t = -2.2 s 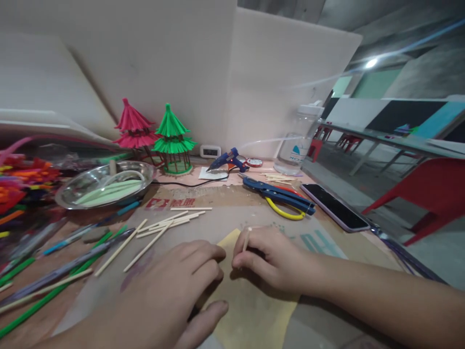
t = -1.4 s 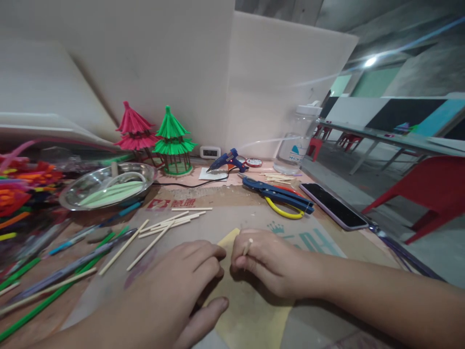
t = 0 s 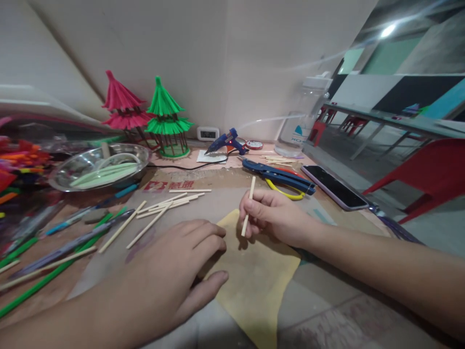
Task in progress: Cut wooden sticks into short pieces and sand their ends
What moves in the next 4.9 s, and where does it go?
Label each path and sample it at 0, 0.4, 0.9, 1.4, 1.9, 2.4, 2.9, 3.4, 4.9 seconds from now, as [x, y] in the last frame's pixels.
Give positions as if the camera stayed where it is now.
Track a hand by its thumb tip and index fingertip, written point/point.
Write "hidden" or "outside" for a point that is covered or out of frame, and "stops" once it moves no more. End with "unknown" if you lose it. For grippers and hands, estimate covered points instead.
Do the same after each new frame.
short wooden stick: [248, 206] [244, 225] [244, 228] [239, 236] [242, 218] [235, 218] stops
left hand: [222, 275]/[223, 259] [224, 273]/[230, 258] [225, 274]/[223, 262] [226, 273]/[225, 263] [226, 272]/[223, 262] [221, 240]/[224, 245] [221, 240]/[222, 244] [216, 241]/[219, 246] [215, 241]/[220, 240]
right hand: [242, 202]/[242, 217] [231, 234]/[241, 242] [231, 235]/[239, 244] [230, 239]/[238, 249] [233, 234]/[240, 241] [231, 219]/[229, 225] [232, 218]/[230, 225] [231, 221]/[230, 224] [230, 221]/[230, 225]

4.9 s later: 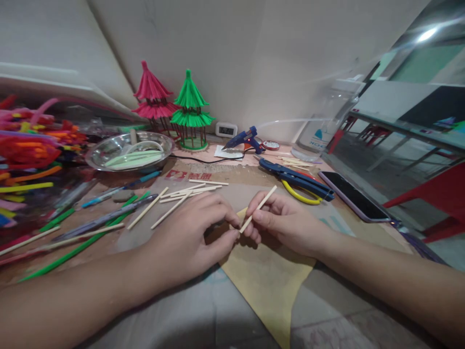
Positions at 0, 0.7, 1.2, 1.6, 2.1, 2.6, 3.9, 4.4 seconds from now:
short wooden stick: [258, 209] [258, 216] [260, 215] [259, 212] [264, 207] [258, 216] [256, 224] [256, 216]
left hand: [234, 231]/[238, 231] [226, 235]/[229, 241] [215, 223]/[223, 232] [243, 239]/[244, 242] [233, 235]/[240, 235] [237, 250]/[238, 233] stops
right hand: [253, 213]/[250, 217] [248, 224]/[250, 226] [252, 221]/[249, 222] [251, 218]/[251, 221] [260, 210]/[255, 218] [250, 225]/[249, 238] stops

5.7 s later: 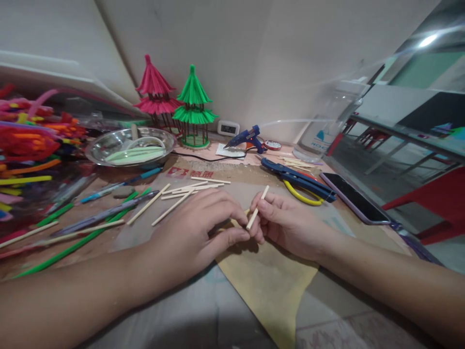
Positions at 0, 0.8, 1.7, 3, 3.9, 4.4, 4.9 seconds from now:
short wooden stick: [257, 207] [266, 213] [272, 201] [259, 217] [267, 203] [231, 187] [231, 187]
left hand: [249, 232]/[248, 234] [247, 242]/[241, 247] [242, 254]/[246, 238] [244, 255]/[240, 239] [239, 254]/[243, 234] [234, 204]/[231, 225] [238, 211]/[236, 217]
right hand: [258, 201]/[255, 217] [257, 214]/[259, 221] [266, 202]/[264, 205] [248, 226]/[250, 237] [275, 189]/[247, 195] [267, 192]/[246, 194] [259, 193]/[242, 200]

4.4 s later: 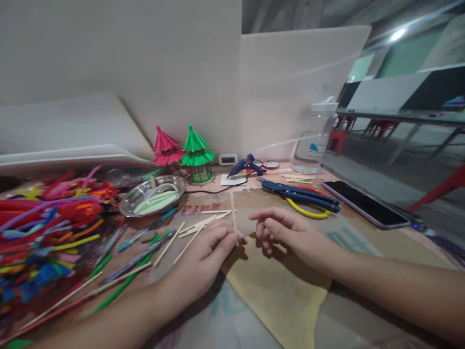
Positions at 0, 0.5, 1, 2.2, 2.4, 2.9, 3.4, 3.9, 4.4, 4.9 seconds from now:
short wooden stick: [235, 218] [235, 218] [239, 219] [248, 211] [249, 207] [244, 215] [243, 205] [243, 208] [246, 191] [272, 175]
short wooden stick: hidden hidden hidden hidden [223, 192] [241, 215] [240, 206] [241, 208] [241, 193] [226, 195]
left hand: [239, 234]/[241, 253] [244, 240]/[245, 244] [245, 242]/[241, 250] [220, 211]/[220, 215] [223, 203]/[222, 207] [243, 212]/[242, 217] [241, 215]/[242, 221] [242, 214]/[243, 221] [249, 210]/[250, 212] [220, 205]/[219, 212]
right hand: [261, 220]/[249, 221] [257, 221]/[248, 227] [255, 225]/[249, 228] [242, 212]/[246, 218] [245, 208]/[246, 213] [243, 211]/[239, 215] [241, 210]/[241, 218] [242, 210]/[242, 218] [244, 187]/[242, 199] [266, 154]/[267, 172]

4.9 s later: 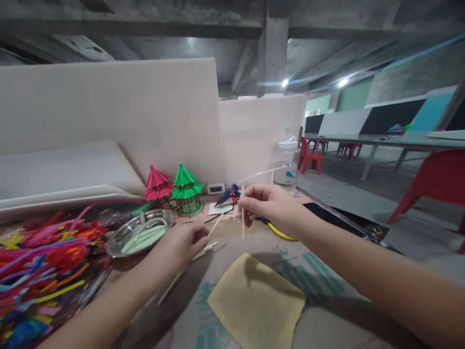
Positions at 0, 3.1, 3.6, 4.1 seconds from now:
long wooden stick: hidden [175, 279] [247, 221] [222, 170]
left hand: [209, 238]/[209, 244] [125, 308]/[134, 311] unknown
right hand: [234, 201]/[241, 209] [219, 296]/[206, 278] [280, 204]/[279, 211] [252, 217]/[259, 230]

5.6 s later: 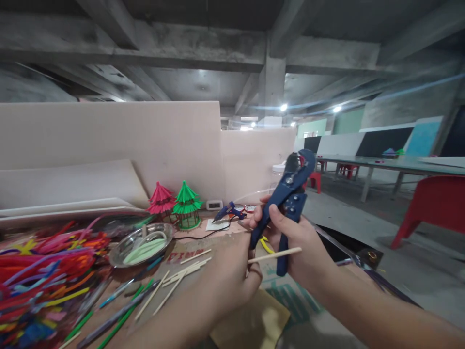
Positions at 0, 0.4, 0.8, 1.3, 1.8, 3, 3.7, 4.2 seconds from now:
long wooden stick: [253, 261] [217, 209] [219, 211] [237, 226] [248, 244] [214, 225] [157, 212] [135, 251]
blue cutting pliers: [287, 199] [269, 192] [266, 205] [262, 225] [275, 244] [270, 202] [258, 233] [268, 240]
left hand: [260, 263]/[258, 235] [216, 209]/[221, 222] [220, 214]/[230, 221] [216, 236]/[239, 235] [228, 247]/[245, 254] [214, 198]/[207, 206] [173, 212]/[171, 220] [150, 256]/[148, 249]
right hand: [266, 204]/[262, 203] [257, 208]/[255, 198] [262, 216]/[259, 193] [276, 220]/[267, 205] [284, 228]/[279, 218] [257, 212]/[254, 212] [256, 249]/[259, 228] [260, 242]/[267, 234]

